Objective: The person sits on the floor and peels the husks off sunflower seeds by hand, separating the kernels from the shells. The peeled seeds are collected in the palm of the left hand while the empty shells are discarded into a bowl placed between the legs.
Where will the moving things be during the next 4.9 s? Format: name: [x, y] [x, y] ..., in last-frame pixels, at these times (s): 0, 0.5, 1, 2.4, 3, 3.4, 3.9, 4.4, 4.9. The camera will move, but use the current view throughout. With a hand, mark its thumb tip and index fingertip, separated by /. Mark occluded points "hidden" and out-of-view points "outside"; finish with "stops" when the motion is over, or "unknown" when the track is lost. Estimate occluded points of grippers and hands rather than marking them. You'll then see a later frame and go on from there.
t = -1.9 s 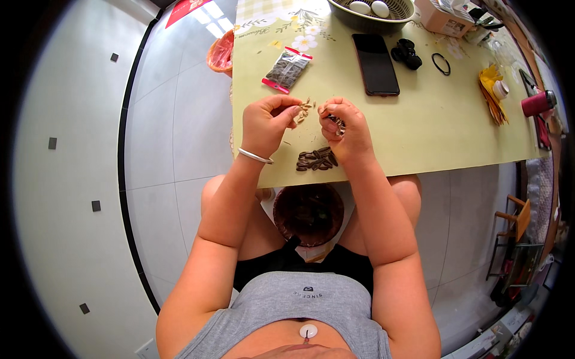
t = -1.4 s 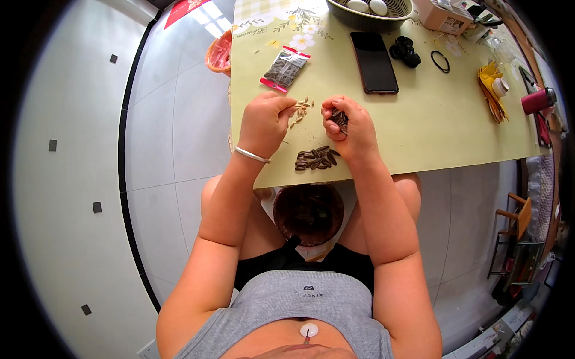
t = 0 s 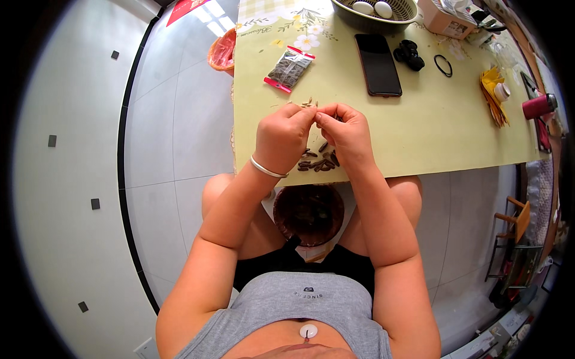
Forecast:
handful of dark sunflower husks: hidden hidden hidden [348, 121] [336, 118] [334, 119] [335, 119] stops
left hand: [311, 117]/[315, 109] [311, 123]/[318, 111] [306, 117]/[307, 109] [324, 140]/[322, 138] [311, 121]/[315, 110] [312, 123]/[317, 113] [312, 123]/[315, 112] [309, 114]/[308, 106] [302, 106]/[299, 103]
right hand: [318, 113]/[317, 116] [320, 117]/[321, 120] [317, 117]/[319, 118] [342, 97]/[336, 102] [316, 115]/[316, 117] [316, 118]/[317, 121] [319, 117]/[322, 119] [324, 112]/[324, 113] [336, 104]/[329, 105]

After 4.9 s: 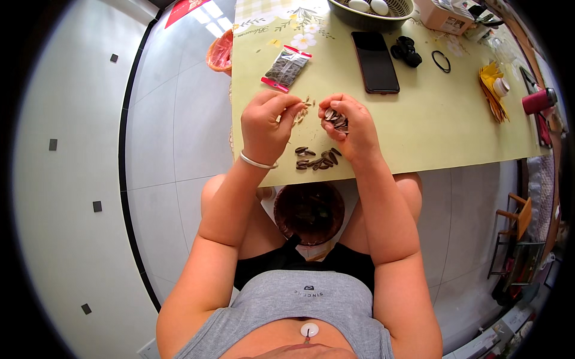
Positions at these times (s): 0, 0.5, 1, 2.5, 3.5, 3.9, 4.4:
handful of dark sunflower husks: [337, 119] [355, 113] [351, 116] [332, 117] [334, 123] [356, 113] [341, 122]
left hand: [299, 105]/[296, 102] [333, 159]/[337, 151] [325, 138]/[326, 137] [310, 123]/[314, 114] [319, 120]/[324, 110] [324, 161]/[331, 153] [313, 123]/[318, 116]
right hand: [333, 102]/[326, 104] [358, 88]/[350, 97] [349, 93]/[344, 99] [314, 118]/[317, 122] [334, 97]/[324, 107] [360, 88]/[350, 97] [332, 100]/[328, 105]

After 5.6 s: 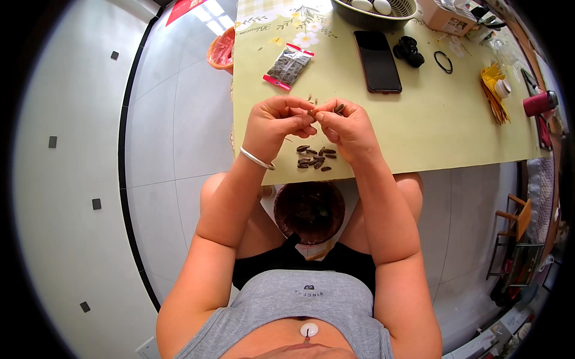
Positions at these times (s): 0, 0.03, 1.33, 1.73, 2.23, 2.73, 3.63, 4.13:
handful of dark sunflower husks: [340, 109] [339, 110] [331, 123] [352, 113] [335, 114] stops
left hand: [308, 117]/[310, 106] [308, 117]/[310, 106] [307, 114]/[311, 107] [324, 152]/[329, 148] [307, 111]/[313, 103] [311, 121]/[317, 111] stops
right hand: [319, 113]/[321, 114] [319, 113]/[321, 114] [331, 97]/[321, 109] [356, 88]/[341, 99] [318, 109]/[318, 113] [316, 116]/[317, 119] stops

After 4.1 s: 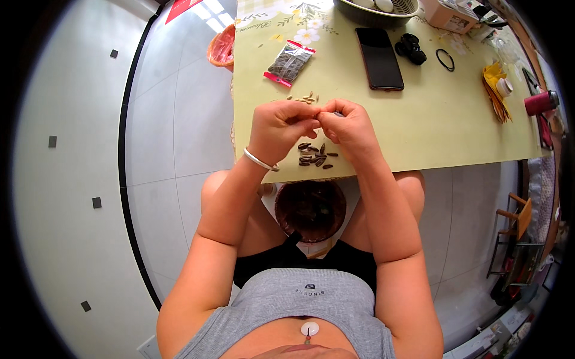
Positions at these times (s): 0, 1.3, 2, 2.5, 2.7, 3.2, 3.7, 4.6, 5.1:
small bunch of sunflower husks: hidden hidden hidden hidden hidden hidden hidden [327, 104] [339, 107]
sunflower seed: hidden hidden hidden [290, 99] [301, 101] [316, 102] hidden hidden hidden
left hand: [313, 121]/[318, 111] [288, 104]/[286, 101] [306, 142]/[304, 142] [285, 109]/[288, 97] [296, 106]/[297, 97] [310, 111]/[312, 106] [309, 111]/[315, 100] [298, 103]/[297, 93] [314, 140]/[317, 133]
right hand: [320, 116]/[320, 117] [310, 170]/[308, 168] [308, 231]/[310, 223] [309, 122]/[309, 122] [307, 103]/[306, 104] [317, 104]/[315, 107] [314, 104]/[316, 108] [331, 96]/[327, 95] [337, 94]/[326, 95]

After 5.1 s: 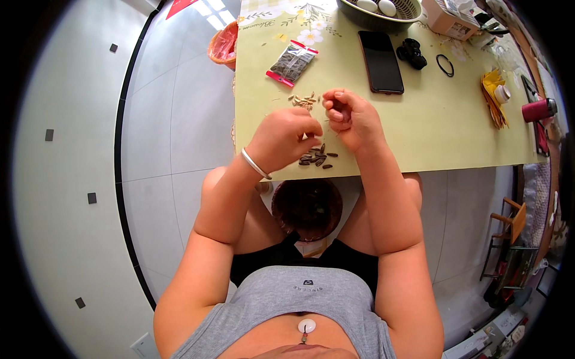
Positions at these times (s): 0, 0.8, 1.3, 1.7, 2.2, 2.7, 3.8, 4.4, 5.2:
small bunch of sunflower husks: [340, 108] hidden hidden hidden hidden [326, 121] hidden hidden hidden
sunflower seed: [323, 148] [311, 105] [312, 105] [312, 106] [317, 107] hidden hidden hidden hidden
left hand: [314, 139]/[317, 132] [306, 108]/[309, 99] [309, 112]/[314, 102] [307, 109]/[309, 99] [301, 104]/[303, 95] [316, 113]/[318, 107] [308, 111]/[312, 102] [311, 112]/[314, 102] [308, 111]/[309, 103]
right hand: [338, 95]/[327, 96] [314, 105]/[312, 109] [314, 107]/[314, 110] [319, 105]/[319, 108] [324, 105]/[323, 107] [325, 105]/[319, 106] [313, 106]/[313, 110] [317, 107]/[321, 111] [316, 105]/[318, 108]

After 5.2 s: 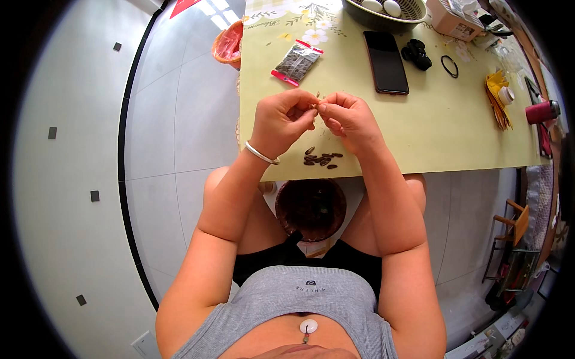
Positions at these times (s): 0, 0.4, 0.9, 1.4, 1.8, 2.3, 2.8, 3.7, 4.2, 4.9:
sunflower seed: [310, 151] [310, 151] [310, 151] [312, 107] [314, 108] [316, 110] [314, 109] hidden hidden hidden
left hand: [313, 111]/[315, 103] [300, 105]/[301, 101] [311, 139]/[310, 134] [307, 117]/[308, 114] [312, 112]/[316, 101] [315, 115]/[318, 103] [310, 110]/[311, 103] [304, 111]/[309, 101] [321, 156]/[326, 150] [309, 109]/[312, 99]
right hand: [322, 106]/[324, 109] [335, 97]/[331, 98] [343, 90]/[332, 99] [321, 102]/[320, 107] [318, 107]/[318, 111] [321, 109]/[323, 113] [319, 109]/[321, 114] [332, 101]/[324, 102] [345, 88]/[337, 97] [318, 106]/[317, 108]

